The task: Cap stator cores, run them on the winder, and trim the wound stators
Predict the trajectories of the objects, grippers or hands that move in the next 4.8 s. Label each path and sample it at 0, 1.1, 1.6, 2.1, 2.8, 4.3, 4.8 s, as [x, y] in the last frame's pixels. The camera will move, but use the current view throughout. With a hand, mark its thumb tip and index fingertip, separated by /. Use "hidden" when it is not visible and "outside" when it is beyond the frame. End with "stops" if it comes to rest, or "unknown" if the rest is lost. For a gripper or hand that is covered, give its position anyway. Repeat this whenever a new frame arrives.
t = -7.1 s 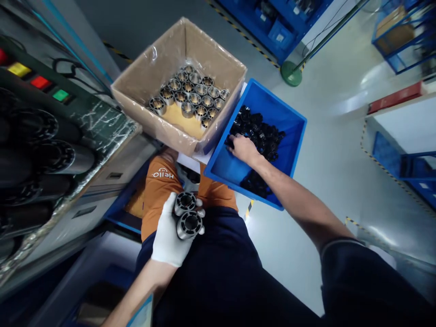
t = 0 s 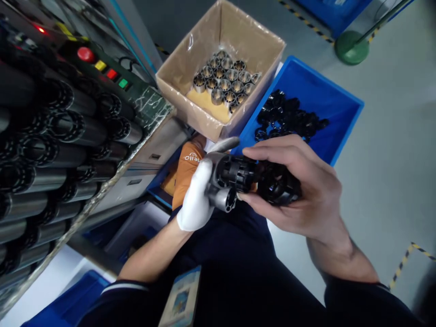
pair of steel stator cores: [221, 182] [205, 183] [202, 185] [199, 188] [198, 187] [192, 188] [189, 178]
handful of black plastic end caps: [269, 180] [242, 194] [255, 194] [242, 194] [252, 196] [229, 210] [222, 204]
left hand: [204, 152]/[232, 143] [214, 201]/[222, 166] unknown
right hand: [242, 194]/[245, 154] [219, 201]/[215, 172] [234, 189]/[238, 181] [222, 206]/[221, 174] [228, 207]/[230, 194] [204, 219]/[206, 197] [208, 205]/[209, 177]

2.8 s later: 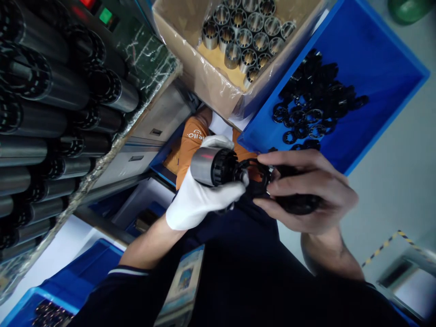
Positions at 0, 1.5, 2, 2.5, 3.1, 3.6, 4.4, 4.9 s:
pair of steel stator cores: [213, 173] [199, 178] [194, 162] [201, 170] [188, 173] [191, 180] [196, 178] [192, 178]
handful of black plastic end caps: [290, 191] [256, 205] [244, 195] [237, 181] [248, 187] [247, 192] [245, 192] [256, 197]
left hand: [253, 188]/[231, 150] [164, 139]/[223, 139] [168, 141]/[205, 133] [172, 149]/[218, 158] [214, 191]/[208, 161] [198, 172]/[215, 160] [218, 211]/[217, 161] [235, 212]/[203, 166]
right hand: [249, 199]/[262, 187] [220, 211]/[225, 187] [222, 192]/[233, 161] [201, 186]/[235, 182] [222, 193]/[221, 160] [221, 194]/[215, 169] [217, 194]/[219, 182] [240, 220]/[239, 178]

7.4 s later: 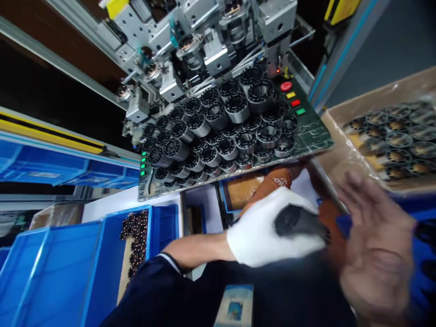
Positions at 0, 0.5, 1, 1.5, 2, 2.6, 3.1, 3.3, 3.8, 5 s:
pair of steel stator cores: [300, 225] [208, 138] [245, 123] hidden hidden hidden hidden hidden hidden hidden
pair of steel stator cores: hidden hidden hidden [378, 125] [383, 153] [395, 221] [365, 257] [362, 254] [368, 251] [352, 228]
handful of black plastic end caps: hidden hidden hidden hidden [425, 254] outside outside outside outside [397, 298]
left hand: [340, 277]/[318, 219] [221, 143]/[218, 127] [313, 183]/[348, 137] outside unknown

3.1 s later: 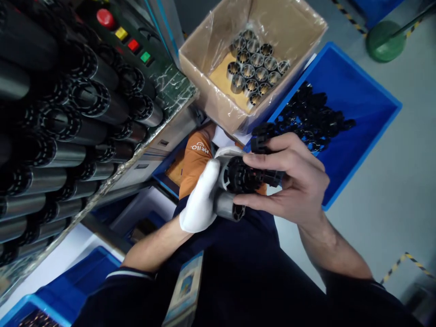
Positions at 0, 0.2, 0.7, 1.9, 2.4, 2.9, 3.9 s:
pair of steel stator cores: [228, 188] [226, 188] [226, 184] [211, 171] hidden hidden hidden
handful of black plastic end caps: [262, 169] [259, 174] [262, 173] [249, 204] [251, 203] [244, 205] [242, 188]
left hand: [212, 157]/[243, 156] [213, 166]/[238, 160] [222, 174]/[237, 156] [174, 133]/[222, 149] unknown
right hand: [233, 202]/[243, 161] [231, 205]/[243, 164] [231, 203]/[248, 163] [231, 208]/[231, 188] [231, 210]/[231, 183] [222, 209]/[223, 190] [222, 188]/[220, 180]

